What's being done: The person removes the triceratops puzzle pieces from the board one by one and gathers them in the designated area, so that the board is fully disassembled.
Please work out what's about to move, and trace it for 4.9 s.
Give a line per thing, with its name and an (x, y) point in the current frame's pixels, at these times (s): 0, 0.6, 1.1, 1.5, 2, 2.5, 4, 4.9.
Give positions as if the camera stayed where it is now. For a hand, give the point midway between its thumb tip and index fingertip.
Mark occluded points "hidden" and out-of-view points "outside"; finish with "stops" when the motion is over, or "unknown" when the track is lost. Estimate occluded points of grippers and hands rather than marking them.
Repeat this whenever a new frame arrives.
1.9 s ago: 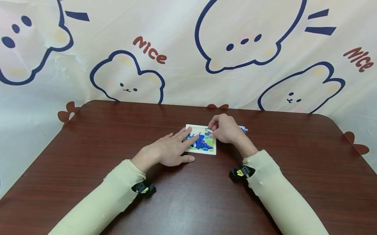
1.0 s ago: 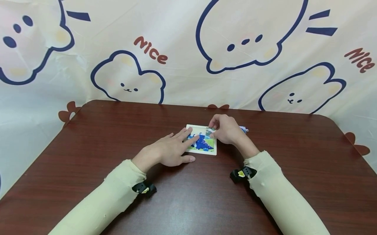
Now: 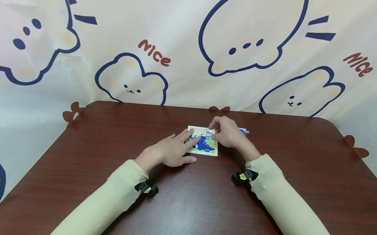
gray and teal corner puzzle piece: (210, 133) (211, 133) (220, 127) (237, 125) (254, 128) (256, 132) hidden (255, 133)
right hand: (206, 132) (209, 133) (218, 127) (234, 126) (251, 128) (254, 132) (220, 131) (189, 141)

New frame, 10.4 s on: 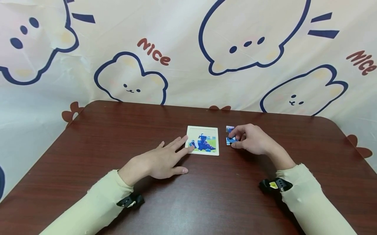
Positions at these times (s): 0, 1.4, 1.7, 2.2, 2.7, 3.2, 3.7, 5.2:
right hand: (227, 141) (230, 142) (229, 140) (225, 137) (207, 135) (198, 138) stops

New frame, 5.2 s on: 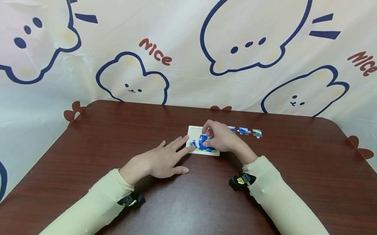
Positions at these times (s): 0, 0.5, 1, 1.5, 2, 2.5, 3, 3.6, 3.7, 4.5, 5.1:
dark blue center puzzle piece: (203, 138) (204, 138) (204, 138) (204, 138) (203, 137) (203, 138) (204, 138) (205, 136) (205, 136) (217, 134) (223, 135)
right hand: (199, 138) (200, 138) (199, 138) (199, 138) (199, 138) (200, 138) (199, 137) (202, 135) (202, 135) (214, 134) (220, 134)

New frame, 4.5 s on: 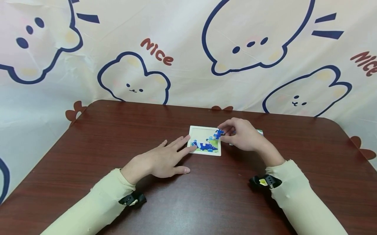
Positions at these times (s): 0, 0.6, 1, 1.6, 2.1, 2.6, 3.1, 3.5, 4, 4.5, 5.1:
dark blue center puzzle piece: (219, 134) (224, 135) (231, 136) (241, 136) (245, 139) stops
right hand: (216, 134) (221, 134) (228, 135) (239, 134) (243, 138) (244, 139) (242, 140) (244, 141) (246, 131) (236, 129) (210, 139)

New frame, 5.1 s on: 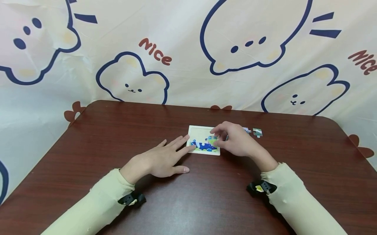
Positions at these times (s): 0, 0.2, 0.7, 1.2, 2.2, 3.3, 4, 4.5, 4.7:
green and sky-blue puzzle piece: (212, 140) (212, 140) (212, 140) (212, 139) (213, 138) (224, 136) stops
right hand: (209, 138) (207, 140) (207, 142) (207, 140) (208, 140) (220, 136) (218, 138) stops

